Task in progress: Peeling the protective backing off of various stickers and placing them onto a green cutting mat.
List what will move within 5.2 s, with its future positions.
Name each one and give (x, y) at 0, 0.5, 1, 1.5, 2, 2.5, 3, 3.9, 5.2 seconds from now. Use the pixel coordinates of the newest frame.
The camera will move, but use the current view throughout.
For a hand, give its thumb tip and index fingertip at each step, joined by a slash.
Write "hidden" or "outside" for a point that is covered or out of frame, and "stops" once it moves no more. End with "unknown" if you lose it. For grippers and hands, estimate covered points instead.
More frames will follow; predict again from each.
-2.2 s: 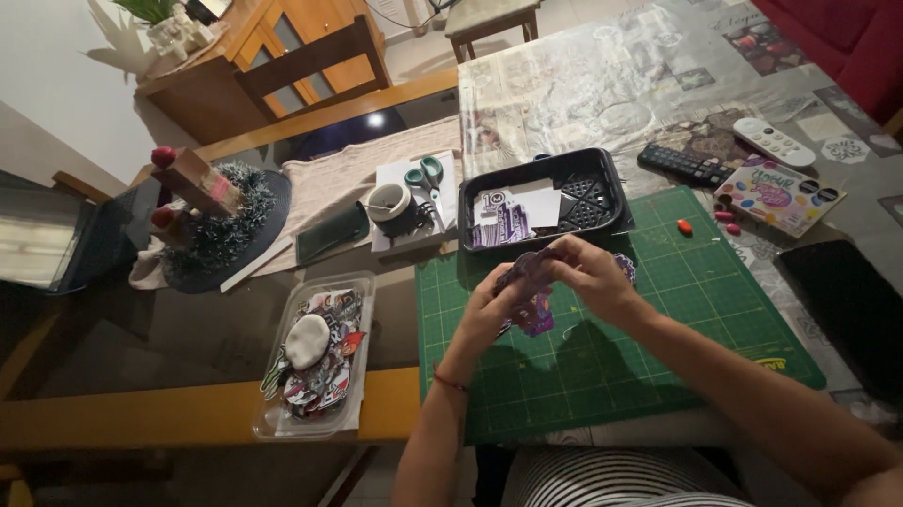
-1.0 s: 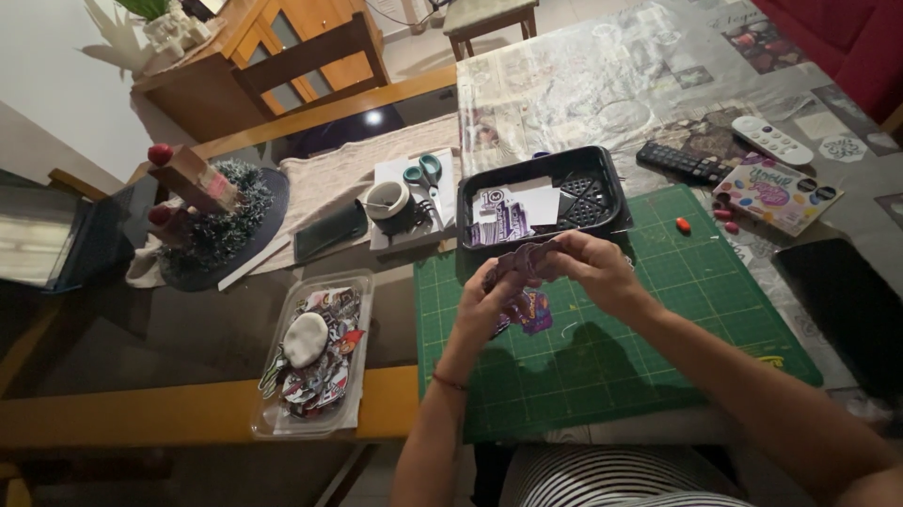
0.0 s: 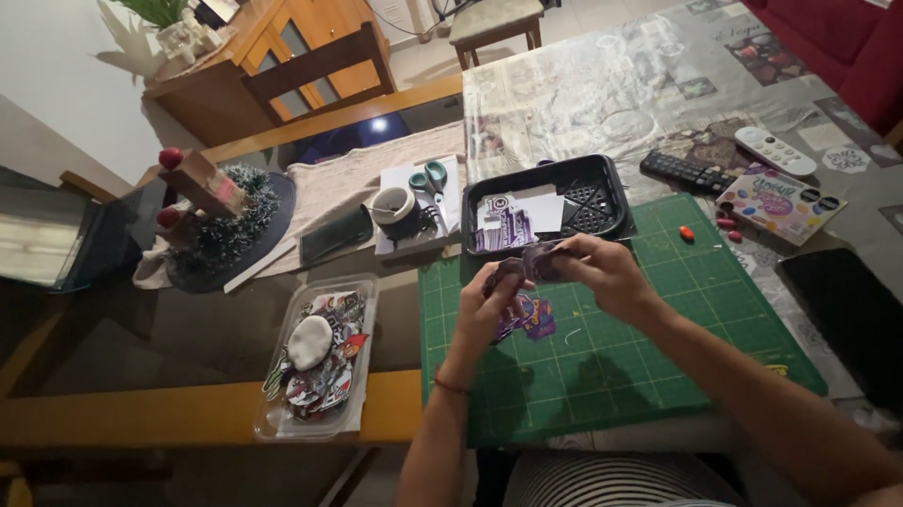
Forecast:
stack of purple stickers: (504, 275) (505, 276) (502, 270) (506, 286) (497, 269) (501, 273) (522, 291) (505, 274) (508, 276)
purple sticker: (540, 262) (536, 266) (536, 260) (534, 275) (549, 275) (552, 272) (545, 281) (550, 282) (609, 279)
left hand: (517, 278)/(521, 271) (518, 278)/(521, 272) (510, 279)/(513, 273) (534, 287)/(537, 286) (507, 272)/(510, 270) (511, 276)/(515, 270) (526, 297)/(535, 283) (511, 283)/(524, 278) (515, 278)/(522, 281)
right hand: (553, 263)/(549, 255) (545, 267)/(538, 263) (560, 260)/(551, 254) (545, 282)/(541, 269) (555, 282)/(543, 271) (556, 279)/(554, 271) (551, 287)/(551, 275) (561, 280)/(560, 275) (618, 303)/(603, 256)

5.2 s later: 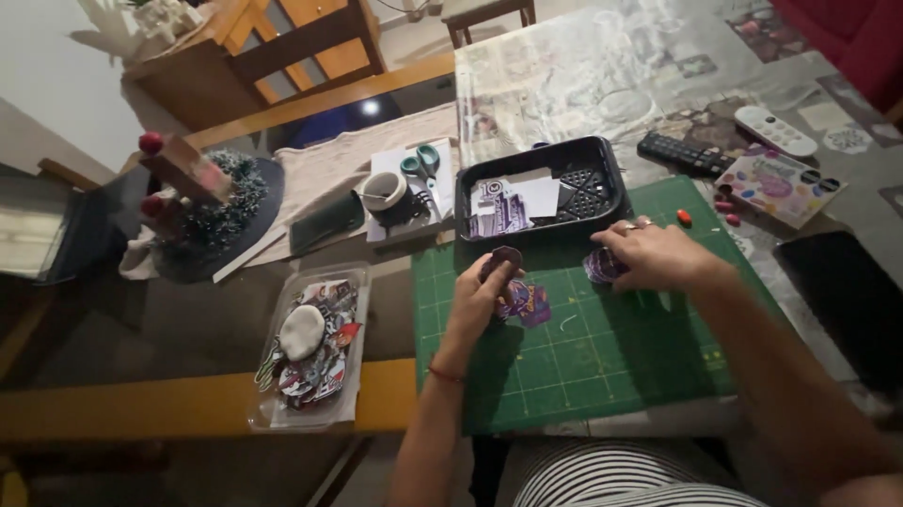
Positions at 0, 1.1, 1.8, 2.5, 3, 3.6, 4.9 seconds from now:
stack of purple stickers: (502, 262) (500, 273) (490, 267) (481, 257) (496, 263) (500, 270) (500, 272)
purple sticker: hidden (524, 265) (524, 256) (545, 253) (545, 261) (534, 264) (534, 269)
left hand: (509, 264)/(517, 267) (530, 279)/(529, 276) (512, 268)/(512, 270) (485, 270)/(504, 247) (513, 268)/(514, 265) (524, 274)/(525, 267) (523, 278)/(523, 275)
right hand: (614, 288)/(600, 240) (536, 273)/(535, 265) (555, 239)/(539, 239) (548, 254)/(553, 242) (546, 261)/(541, 256) (544, 261)/(539, 256) (539, 267)/(523, 246)

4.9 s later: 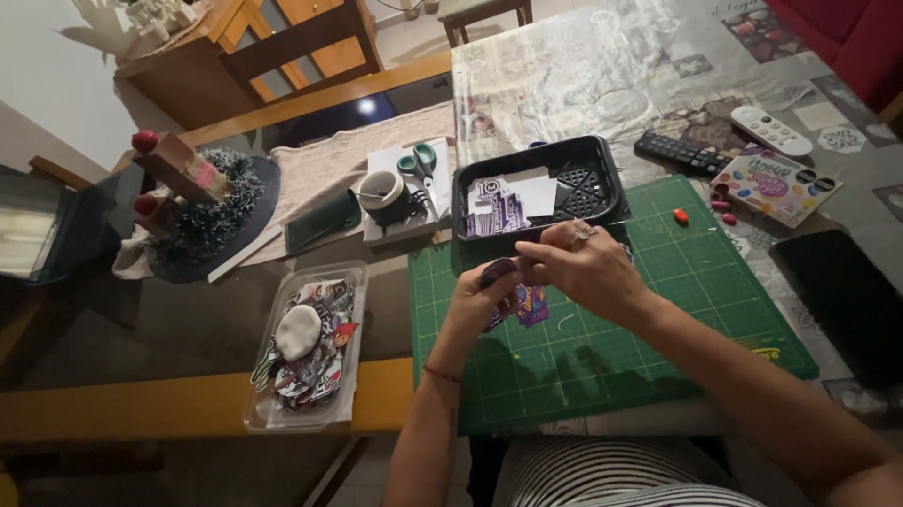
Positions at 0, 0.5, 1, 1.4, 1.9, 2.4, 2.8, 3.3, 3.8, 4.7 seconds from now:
stack of purple stickers: (497, 272) (498, 266) (499, 269) (501, 273) (512, 282) (493, 251) (504, 267) (505, 267) (511, 267) (498, 267)
purple sticker: (531, 269) (542, 252) (528, 264) (537, 268) (539, 279) (541, 244) (536, 251) (534, 250) (543, 257) (606, 258)
left hand: (519, 278)/(520, 274) (502, 279)/(516, 255) (526, 276)/(521, 271) (535, 282)/(527, 274) (528, 290)/(536, 279) (497, 260)/(498, 250) (526, 274)/(523, 256) (528, 268)/(526, 254) (528, 270)/(527, 253) (513, 266)/(517, 257)
right hand: (536, 267)/(520, 245) (549, 252)/(546, 240) (540, 259)/(538, 252) (539, 264)/(535, 255) (545, 272)/(540, 273) (548, 240)/(544, 225) (549, 244)/(550, 238) (540, 254)/(547, 237) (545, 253)/(533, 241) (600, 246)/(606, 238)

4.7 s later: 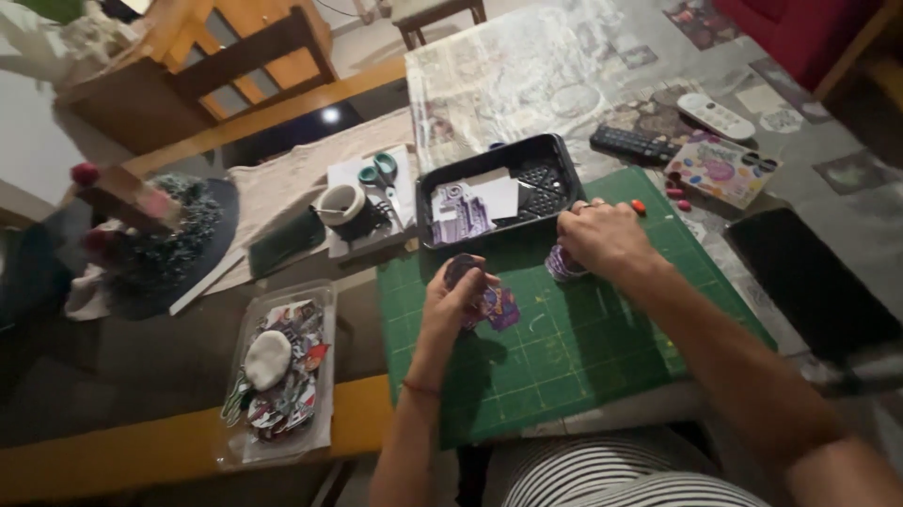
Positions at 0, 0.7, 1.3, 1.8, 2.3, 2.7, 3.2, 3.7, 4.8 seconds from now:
stack of purple stickers: (463, 272) (479, 280) (477, 275) (462, 271) (458, 271) (462, 269) (455, 263) (452, 271) (459, 258)
purple sticker: hidden hidden hidden (487, 264) (487, 257) (501, 238) (503, 249) (484, 284) (508, 233)
left hand: (477, 270)/(481, 260) (507, 285)/(505, 281) (495, 279)/(497, 277) (481, 274)/(480, 271) (477, 273)/(474, 272) (465, 270)/(480, 261) (464, 267)/(473, 250) (480, 270)/(475, 259) (472, 268)/(469, 260)
right hand: (562, 242)/(568, 233) (498, 286)/(499, 269) (503, 271)/(506, 266) (498, 272)/(497, 261) (515, 249)/(497, 243) (515, 245)/(508, 236) (518, 250)/(502, 239) (499, 277)/(490, 275) (528, 227)/(521, 220)

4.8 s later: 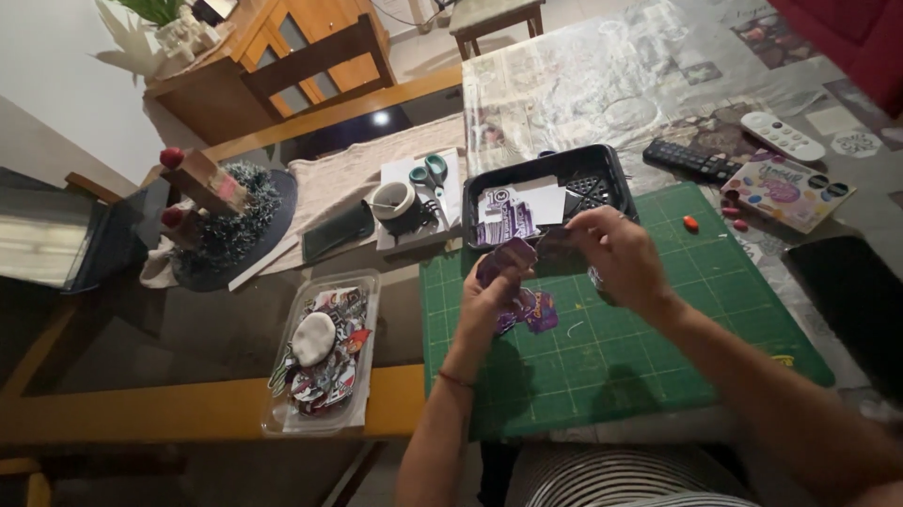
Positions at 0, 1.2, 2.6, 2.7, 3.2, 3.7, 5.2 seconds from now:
purple sticker: (555, 242) (546, 254) (557, 248) (554, 253) (533, 284) (535, 269) (612, 270)
left hand: (516, 273)/(513, 265) (528, 272)/(530, 271) (506, 266)/(504, 265) (510, 267)/(507, 266) (535, 287)/(532, 273) (530, 281)/(525, 273) (515, 281)/(523, 267)
right hand: (575, 237)/(568, 230) (558, 253)/(555, 247) (564, 254)/(558, 242) (558, 259)/(550, 248) (547, 278)/(539, 277) (546, 272)/(543, 268) (604, 263)/(606, 246)

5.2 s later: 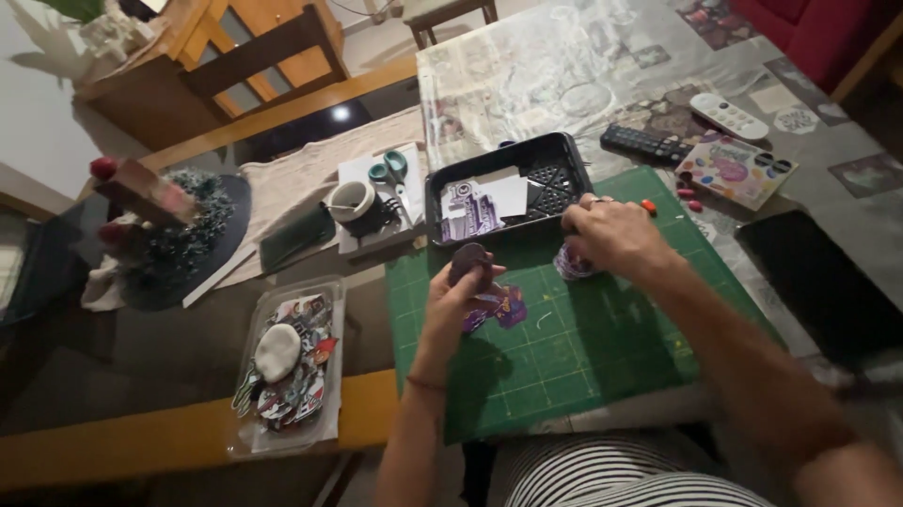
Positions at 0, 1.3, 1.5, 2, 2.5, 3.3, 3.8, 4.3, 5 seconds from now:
stack of purple stickers: (471, 266) (497, 272) stops
orange candy: (649, 206) (649, 206) (648, 205) (645, 203) (615, 222) (544, 265) hidden hidden hidden
right hand: (569, 247)/(570, 231) (546, 239)/(546, 227) (637, 199)/(645, 176) (633, 207)/(648, 202) (633, 211)/(647, 208) (558, 273)/(551, 268) outside unknown

